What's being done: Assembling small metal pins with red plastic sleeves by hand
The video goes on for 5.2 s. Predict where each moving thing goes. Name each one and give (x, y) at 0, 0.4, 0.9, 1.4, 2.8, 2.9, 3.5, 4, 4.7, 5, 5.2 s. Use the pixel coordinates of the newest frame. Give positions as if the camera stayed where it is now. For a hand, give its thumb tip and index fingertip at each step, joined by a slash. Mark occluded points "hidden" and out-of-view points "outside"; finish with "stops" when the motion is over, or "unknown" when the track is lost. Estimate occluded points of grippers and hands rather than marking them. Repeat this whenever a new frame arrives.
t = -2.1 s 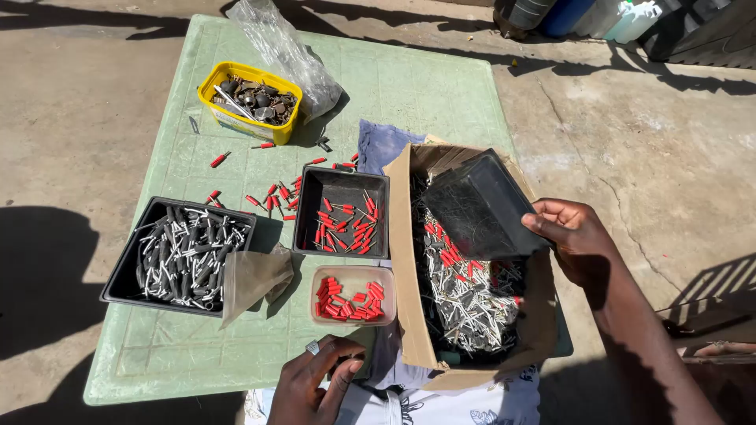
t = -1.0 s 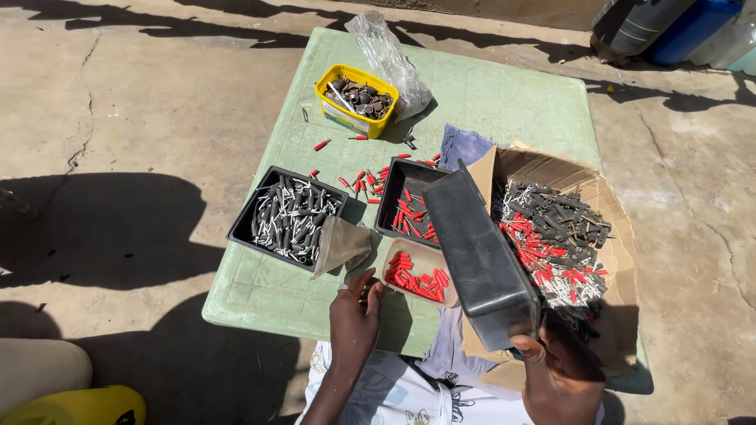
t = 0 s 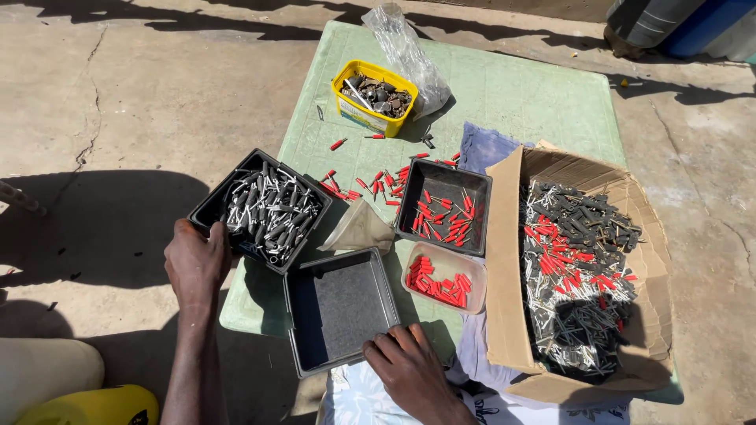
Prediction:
black square tray with a notched rim: (341, 309) (327, 262) (327, 217) stops
black tray full of grey and white cable pieces: (261, 210) (201, 215) (244, 247) (275, 257) (337, 294) (333, 296) (309, 303) (361, 320) (426, 327) (427, 311) (421, 315)
small black square tray: (444, 207) (444, 207) (445, 200) (515, 164) (441, 182) (442, 185) (436, 193) stops
clear tub of red sleeves: (444, 279) (444, 279) (444, 279) (444, 279) (444, 279) (444, 279) (444, 279) (463, 144) (471, 132) (464, 129) (464, 129)
small dusty plastic bag: (358, 229) (365, 189) stops
left hand: (213, 226)/(203, 244) (132, 240)/(135, 258) (178, 265)/(175, 291) (210, 273)/(213, 291) (267, 285)/(264, 294) (264, 288)/(266, 286) (240, 297)/(241, 302) (286, 309)/(294, 312) (380, 354)/(359, 347) (397, 336)/(381, 353) (394, 343)/(373, 353)
right hand: (386, 348)/(370, 346) (346, 306)/(353, 304) (408, 226)/(408, 217) (502, 218)/(515, 205) (469, 237)/(457, 214) (471, 232)/(467, 205) (462, 253)/(452, 241) (489, 147)/(495, 134) (491, 129)/(493, 125) (472, 171)/(475, 170) (436, 291)/(435, 283)

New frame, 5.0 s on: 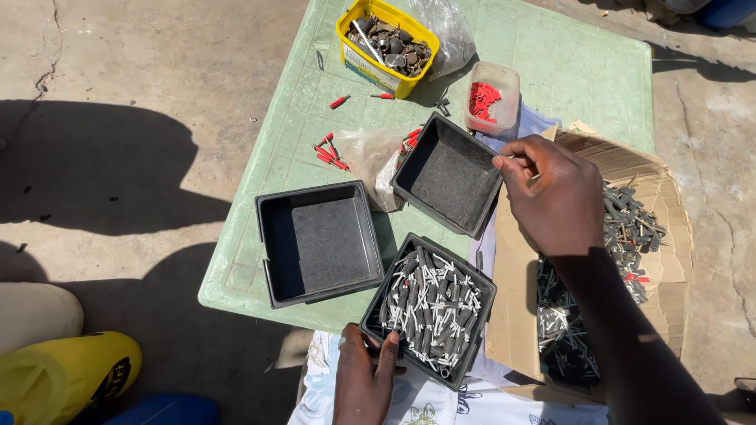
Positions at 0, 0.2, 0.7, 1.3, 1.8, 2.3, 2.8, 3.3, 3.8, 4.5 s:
grey cable piece: hidden hidden hidden (438, 315) (449, 327) (453, 329) (471, 322) (451, 316) (441, 322) (487, 201)
bunch of short white wires: hidden hidden hidden hidden hidden (433, 325) (404, 304) (315, 232) (326, 241) (326, 241)
left hand: (394, 332)/(375, 346) (389, 338)/(365, 344) (363, 326)/(349, 335) (434, 321)/(437, 308) (434, 327)/(437, 315) (427, 319)/(429, 316) (388, 302)/(393, 297) (300, 241)/(306, 235) (437, 318)/(445, 312) (451, 200)/(442, 186)
right hand: (502, 160)/(506, 160) (445, 295)/(443, 285) (433, 307)/(415, 301) (459, 317)/(452, 310) (461, 340)/(457, 319) (461, 340)/(457, 326) (483, 330)/(476, 315) (461, 323)/(457, 307) (449, 334)/(441, 313) (479, 325)/(464, 312)

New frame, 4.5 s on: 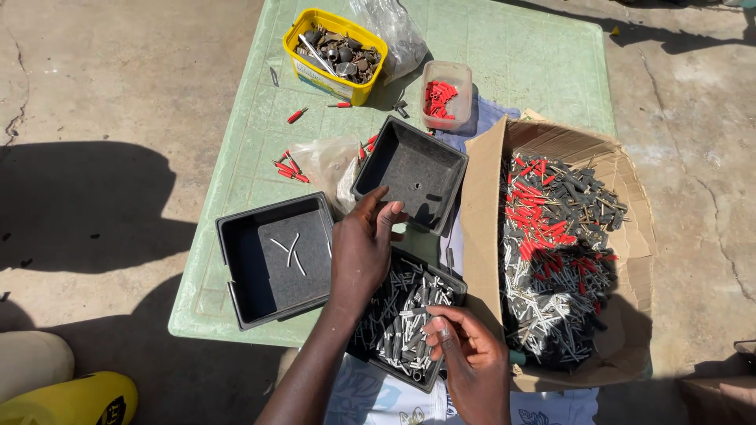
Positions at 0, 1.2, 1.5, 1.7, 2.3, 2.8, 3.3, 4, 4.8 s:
grey cable piece: hidden hidden (413, 320) (416, 327) (418, 339) (431, 354) (484, 319) (405, 244) (412, 198)
bunch of short white wires: hidden hidden hidden hidden hidden hidden (373, 322) (291, 248) (294, 264)
left hand: (396, 201)/(391, 188) (390, 318)/(387, 294) (416, 323)/(419, 313) (411, 324)/(416, 326) (414, 334)/(412, 335) (416, 347)/(421, 349) (348, 315)/(351, 318) (273, 262)/(282, 247) (352, 273)/(347, 266)
right hand: (439, 321)/(427, 309) (420, 322)/(416, 310) (427, 324)/(422, 321) (428, 337)/(424, 327) (430, 346)/(427, 334) (442, 358)/(442, 346) (496, 329)/(499, 317) (409, 244)/(398, 240) (443, 173)/(439, 163)

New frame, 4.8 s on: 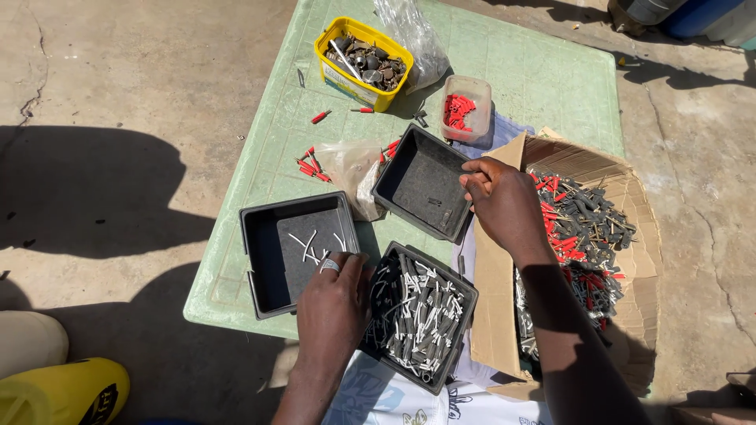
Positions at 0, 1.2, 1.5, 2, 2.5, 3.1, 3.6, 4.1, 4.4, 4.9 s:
black tray full of grey and white cable pieces: (413, 316) (417, 268) stops
grey cable piece: hidden hidden hidden (436, 273) (427, 305) (422, 292) (428, 247) (433, 209) (424, 189) (424, 189)
bunch of short white wires: hidden hidden hidden hidden hidden hidden (361, 248) (313, 258) (313, 258) hidden
left hand: (372, 269)/(367, 262) (403, 277)/(403, 270) (405, 282)/(403, 275) (414, 287)/(408, 268) (416, 289)/(427, 275) (408, 273)/(422, 272) (393, 267)/(405, 262) (428, 201)/(429, 200) (418, 197)/(418, 184) (402, 277)/(399, 266)
right hand: (466, 180)/(462, 171) (419, 267)/(429, 264) (419, 275)/(425, 270) (440, 266)/(438, 258) (439, 285)/(430, 256) (428, 283)/(429, 274) (373, 261)/(370, 254) (455, 265)/(454, 256) (464, 273)/(460, 261) (412, 261)/(422, 257)

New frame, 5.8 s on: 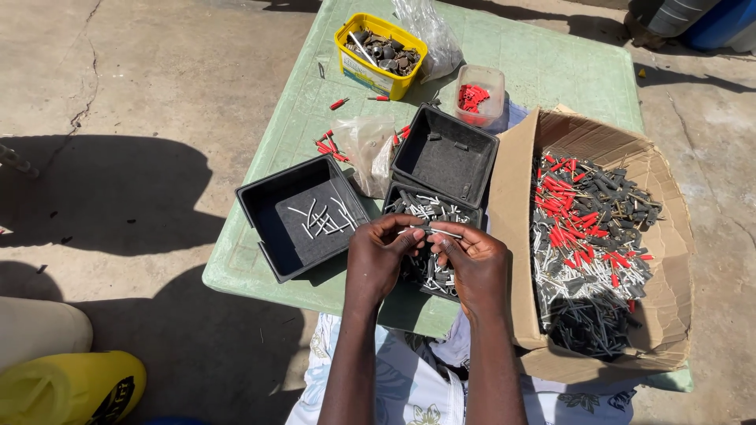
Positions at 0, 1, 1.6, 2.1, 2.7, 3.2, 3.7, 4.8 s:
grey cable piece: (425, 229) (431, 238) (433, 230) (430, 224) (424, 212) (408, 197) hidden hidden
bunch of short white wires: (446, 233) hidden hidden (454, 228) (449, 222) (464, 203) (382, 182) (313, 221)
left hand: (424, 231)/(424, 222) (439, 244)/(434, 226) (427, 228)/(427, 222) (420, 216)/(421, 219) (416, 206)/(417, 205) (406, 192)/(409, 187) (431, 223)/(428, 221) (392, 186)/(397, 181)
right hand: (436, 236)/(435, 224) (442, 242)/(440, 231) (443, 237)/(439, 228) (436, 222)/(436, 217) (434, 215)/(435, 210) (459, 202)/(460, 195) (381, 187)/(378, 173) (436, 210)/(433, 207)

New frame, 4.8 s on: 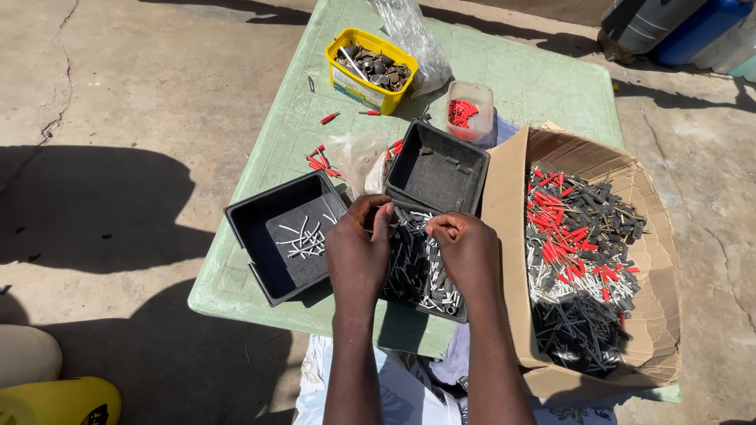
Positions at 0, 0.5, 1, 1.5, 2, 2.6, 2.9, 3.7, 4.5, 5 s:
grey cable piece: hidden hidden (424, 224) (428, 228) (426, 230) (425, 236) (428, 240) (403, 237) (413, 232) (440, 174)
bunch of short white wires: hidden hidden hidden (448, 234) hidden hidden hidden (428, 218) (307, 253) (307, 253)
left hand: (387, 206)/(391, 201) (384, 211)/(390, 208) (416, 226)/(417, 219) (416, 226)/(413, 219) (414, 228)/(412, 220) (413, 230)/(416, 225) (423, 237)/(422, 229) (403, 232)/(403, 230) (401, 229)/(406, 222) (389, 229)/(392, 222)
right hand: (429, 228)/(426, 225) (413, 222)/(415, 222) (433, 219)/(428, 213) (431, 236)/(435, 216) (439, 233)/(444, 220) (439, 239)/(441, 231) (437, 238)/(441, 232) (444, 222)/(448, 214) (420, 226)/(424, 216) (455, 184)/(457, 168)

